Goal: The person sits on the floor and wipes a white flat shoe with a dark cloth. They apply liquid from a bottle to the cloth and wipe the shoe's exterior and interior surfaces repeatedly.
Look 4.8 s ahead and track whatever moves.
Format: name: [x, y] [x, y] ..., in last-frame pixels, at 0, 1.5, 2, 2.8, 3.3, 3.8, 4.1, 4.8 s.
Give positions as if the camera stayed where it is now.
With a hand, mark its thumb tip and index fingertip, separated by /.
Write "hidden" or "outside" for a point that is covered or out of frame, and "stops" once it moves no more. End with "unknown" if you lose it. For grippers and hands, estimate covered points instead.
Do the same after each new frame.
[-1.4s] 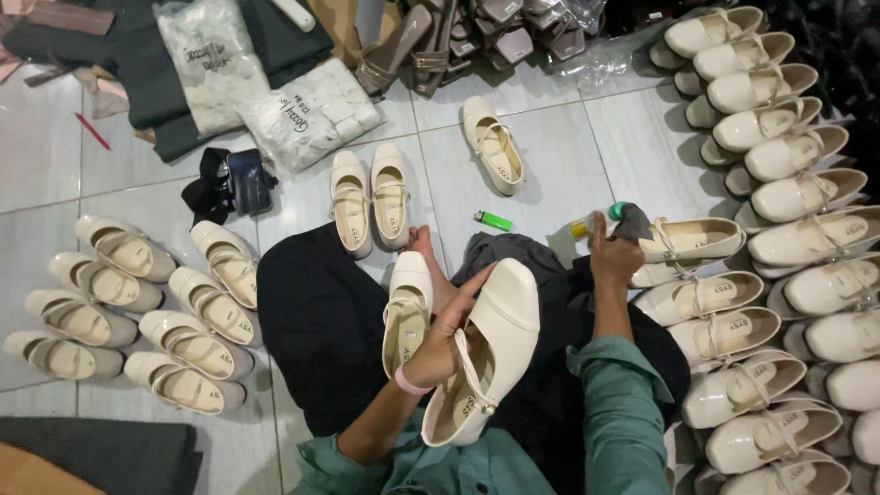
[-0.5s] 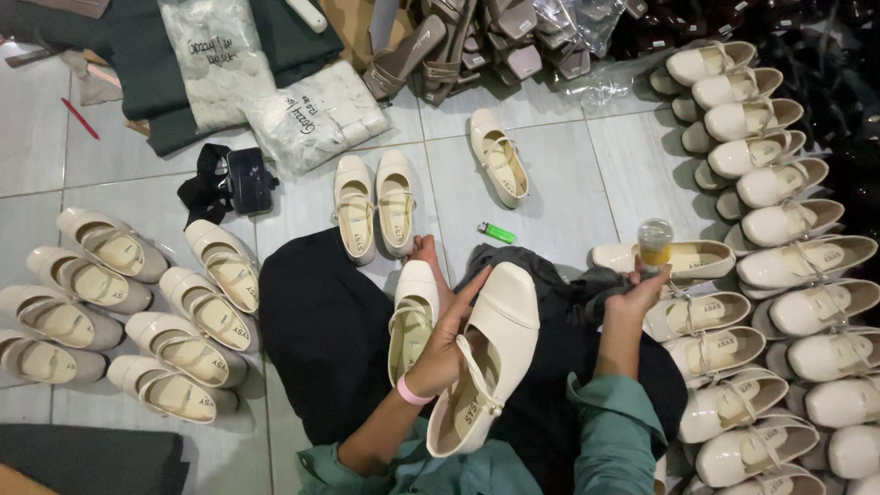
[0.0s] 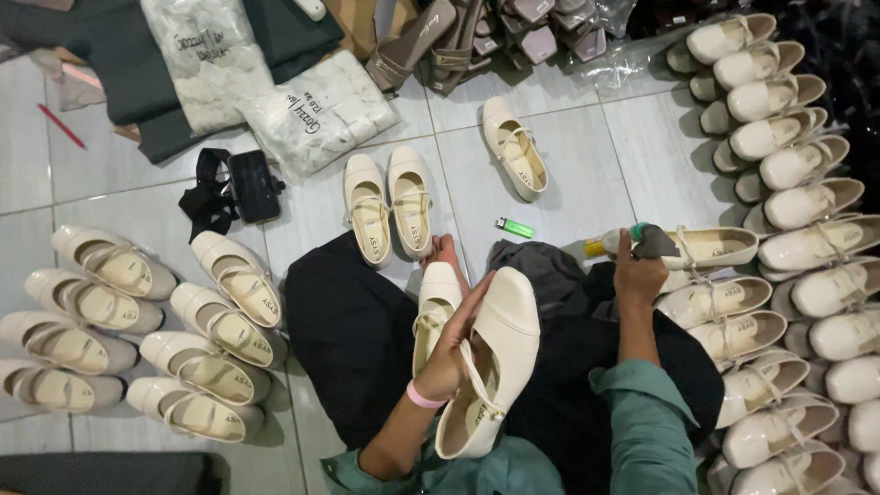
white flat shoe with strap: [491, 363] [504, 356] [513, 363] [530, 369] [531, 374] [529, 361] [540, 343] [541, 350]
dark gray cloth: [567, 272] [561, 306] [565, 300] [560, 295] [564, 294] [560, 290] [570, 296] [567, 295]
left hand: [498, 339]/[493, 276] [497, 330]/[496, 275] [510, 342]/[517, 284] [513, 358]/[536, 295] [516, 358]/[538, 299] [512, 360]/[520, 303] [532, 348]/[516, 315] [527, 347]/[515, 321]
right hand: [624, 231]/[634, 240] [535, 361]/[553, 363] [561, 352]/[595, 359] [566, 357]/[588, 363] [568, 348]/[581, 357] [573, 338]/[589, 339] [579, 355]/[588, 352] [582, 342]/[581, 337]

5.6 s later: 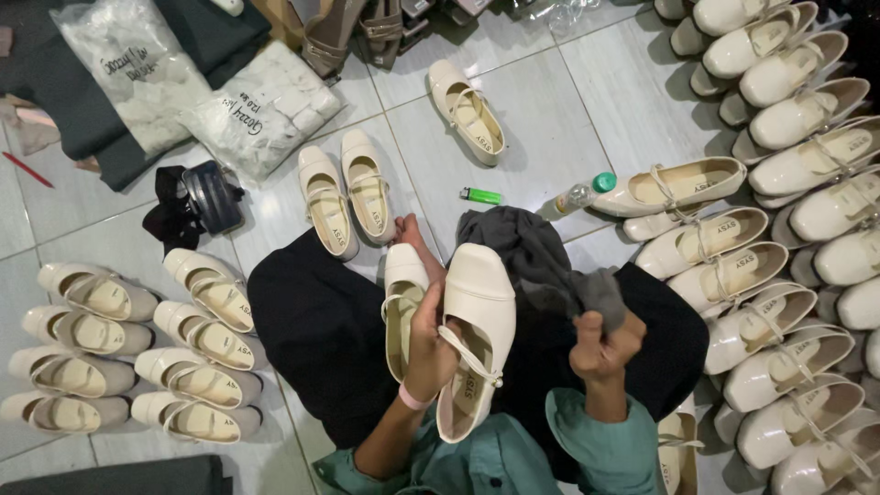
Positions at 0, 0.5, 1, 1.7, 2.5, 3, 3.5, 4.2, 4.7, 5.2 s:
white flat shoe with strap: [476, 341] [469, 336] [471, 339] [476, 318] [476, 295] [479, 295] [472, 287] [471, 266] [435, 276] [442, 276]
dark gray cloth: [539, 261] [521, 256] [523, 258] [518, 245] [524, 277] [522, 287] [518, 281] [533, 261] [515, 266] [513, 280]
left hand: [455, 318]/[460, 277] [464, 311]/[471, 276] [463, 310]/[458, 268] [454, 293]/[470, 283] [467, 273]/[481, 263] [474, 273]/[482, 265] [469, 272]/[476, 261] [444, 273]/[425, 242] [410, 259]/[382, 252] [399, 270]/[387, 244]
right hand: [592, 305]/[584, 286] [506, 310]/[514, 305] [507, 311]/[522, 301] [502, 273]/[511, 277] [494, 353]/[520, 351] [491, 374]/[502, 364] [488, 359]/[523, 357] [512, 331]/[528, 307] [521, 340]/[507, 362] [514, 372]/[513, 349]

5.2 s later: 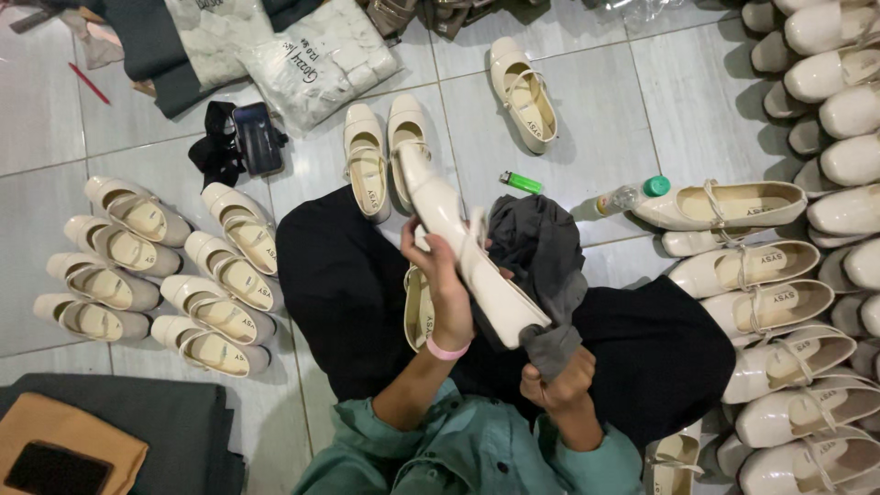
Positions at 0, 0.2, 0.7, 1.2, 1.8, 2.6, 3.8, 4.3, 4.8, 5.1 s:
white flat shoe with strap: [470, 253] [472, 243] [486, 253] [504, 255] [484, 265] [471, 260] stops
left hand: [429, 239]/[421, 213] [458, 244]/[436, 211] [454, 225]/[451, 202] [484, 230]/[473, 210] [432, 231]/[488, 233] [416, 238]/[460, 222] [415, 238]/[469, 224] [428, 239]/[486, 237] [414, 242]/[460, 220] [421, 244]/[468, 225]
right hand: [527, 361]/[529, 339] [518, 343]/[539, 346] [529, 392]/[550, 377] [518, 339]/[546, 337] [529, 384]/[541, 365] [533, 334]/[547, 339] [495, 343]/[538, 321] [490, 354]/[528, 323] [525, 335]/[528, 335] [509, 353]/[529, 352]

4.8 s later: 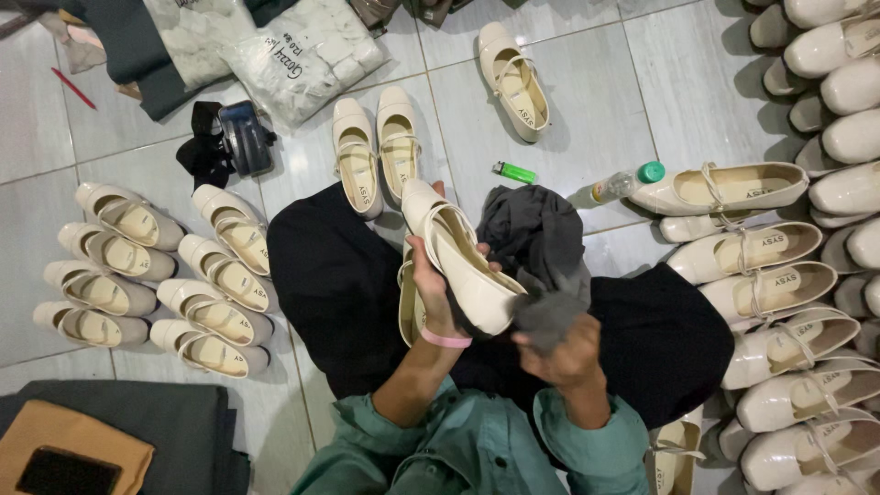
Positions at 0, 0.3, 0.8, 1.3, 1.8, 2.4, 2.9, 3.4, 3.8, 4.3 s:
white flat shoe with strap: [462, 257] [467, 259] [497, 258] [486, 224] [479, 176] [493, 241] [482, 282] [494, 288] [458, 267] [475, 258]
dark gray cloth: [542, 261] [539, 267] [553, 261] [540, 261] [527, 247] [544, 251] [550, 259] [533, 275] [539, 256] [536, 270]
left hand: [405, 240]/[452, 217] [414, 241]/[460, 221] [469, 238]/[522, 225] [475, 263]/[489, 258] [499, 197]/[468, 176] [500, 286]/[460, 198] [515, 314]/[473, 256] [504, 306]/[479, 266] [488, 296]/[486, 288] [470, 281]/[454, 272]
right hand: [519, 330]/[521, 330] [503, 348]/[524, 347] [487, 343]/[513, 315] [518, 317]/[524, 314] [542, 233]/[540, 232] [497, 275]/[520, 243] [547, 315]/[552, 298] [513, 333]/[532, 317] [542, 318]/[547, 294] [483, 348]/[519, 302]

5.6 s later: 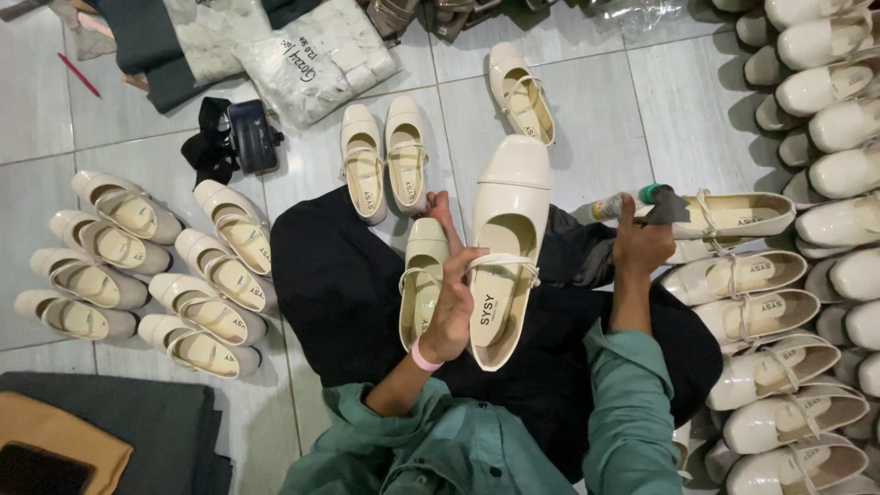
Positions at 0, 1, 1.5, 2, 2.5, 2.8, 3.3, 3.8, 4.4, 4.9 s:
white flat shoe with strap: [507, 253] [483, 260] [496, 282] [489, 266] [495, 266] [492, 270] [500, 266] [496, 272] [494, 266] [500, 265]
dark gray cloth: [591, 245] [583, 245] [596, 245] [565, 254] [556, 253] [549, 257] [555, 262] [553, 262] [553, 256] [556, 241]
small clear bottle with green cap: [619, 205] [698, 213] [630, 210] [603, 205] stops
left hand: [461, 286]/[481, 249] [480, 294]/[475, 305] [485, 322]/[468, 240] [487, 307]/[466, 236] [485, 304]/[476, 249] stops
right hand: [622, 197]/[649, 202] [714, 228]/[698, 202] [644, 204]/[659, 216] [576, 270]/[583, 295] [512, 306]/[517, 298] [506, 316]/[509, 315] [511, 316]/[517, 323] [502, 318]/[511, 330] [508, 302]/[516, 311] [512, 282]/[523, 293]

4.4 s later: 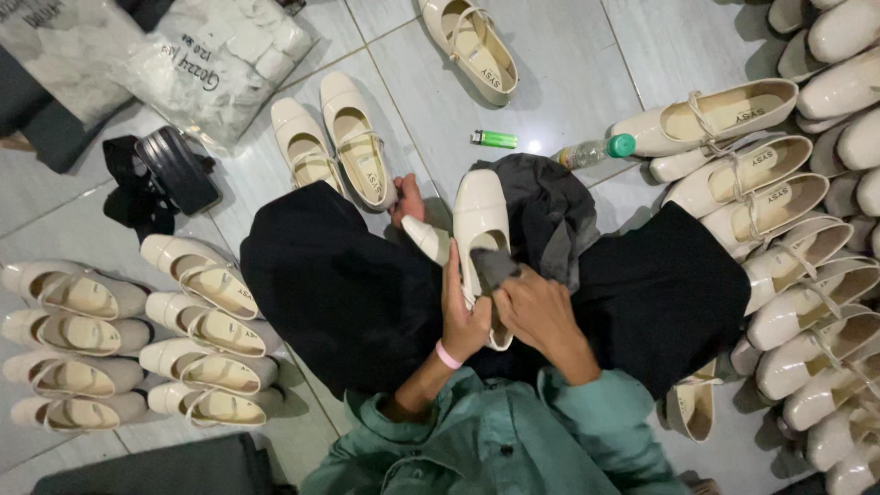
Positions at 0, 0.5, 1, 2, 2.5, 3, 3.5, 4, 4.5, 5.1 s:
white flat shoe with strap: [483, 256] [488, 252] [484, 257] [496, 253] [488, 261] [492, 263] [466, 260] [451, 274] [443, 299] [446, 304]
dark gray cloth: [542, 223] [542, 207] [542, 211] [576, 184] [564, 188] [568, 182] [552, 183] [534, 194] [512, 234] [513, 230]
small clear bottle with green cap: [594, 153] [594, 153] [594, 153] [594, 153] [594, 153] [604, 140] [677, 130] [581, 155] [594, 171] [594, 171]
left hand: [482, 297]/[454, 244] [479, 295]/[456, 241] [480, 295]/[458, 240] [487, 296]/[462, 229] [496, 285]/[450, 235] [494, 310]/[444, 245] [511, 307]/[445, 254] [499, 288]/[473, 257] [453, 261]/[404, 220] [468, 274]/[414, 228]
right hand: [506, 287]/[516, 290] [506, 266]/[519, 270] [501, 263]/[506, 264] [592, 147]/[632, 123] [590, 163]/[632, 138] [631, 114]/[659, 122] [683, 134]/[662, 127] [588, 139]/[610, 136] [476, 317]/[477, 310] [464, 307]/[475, 311]

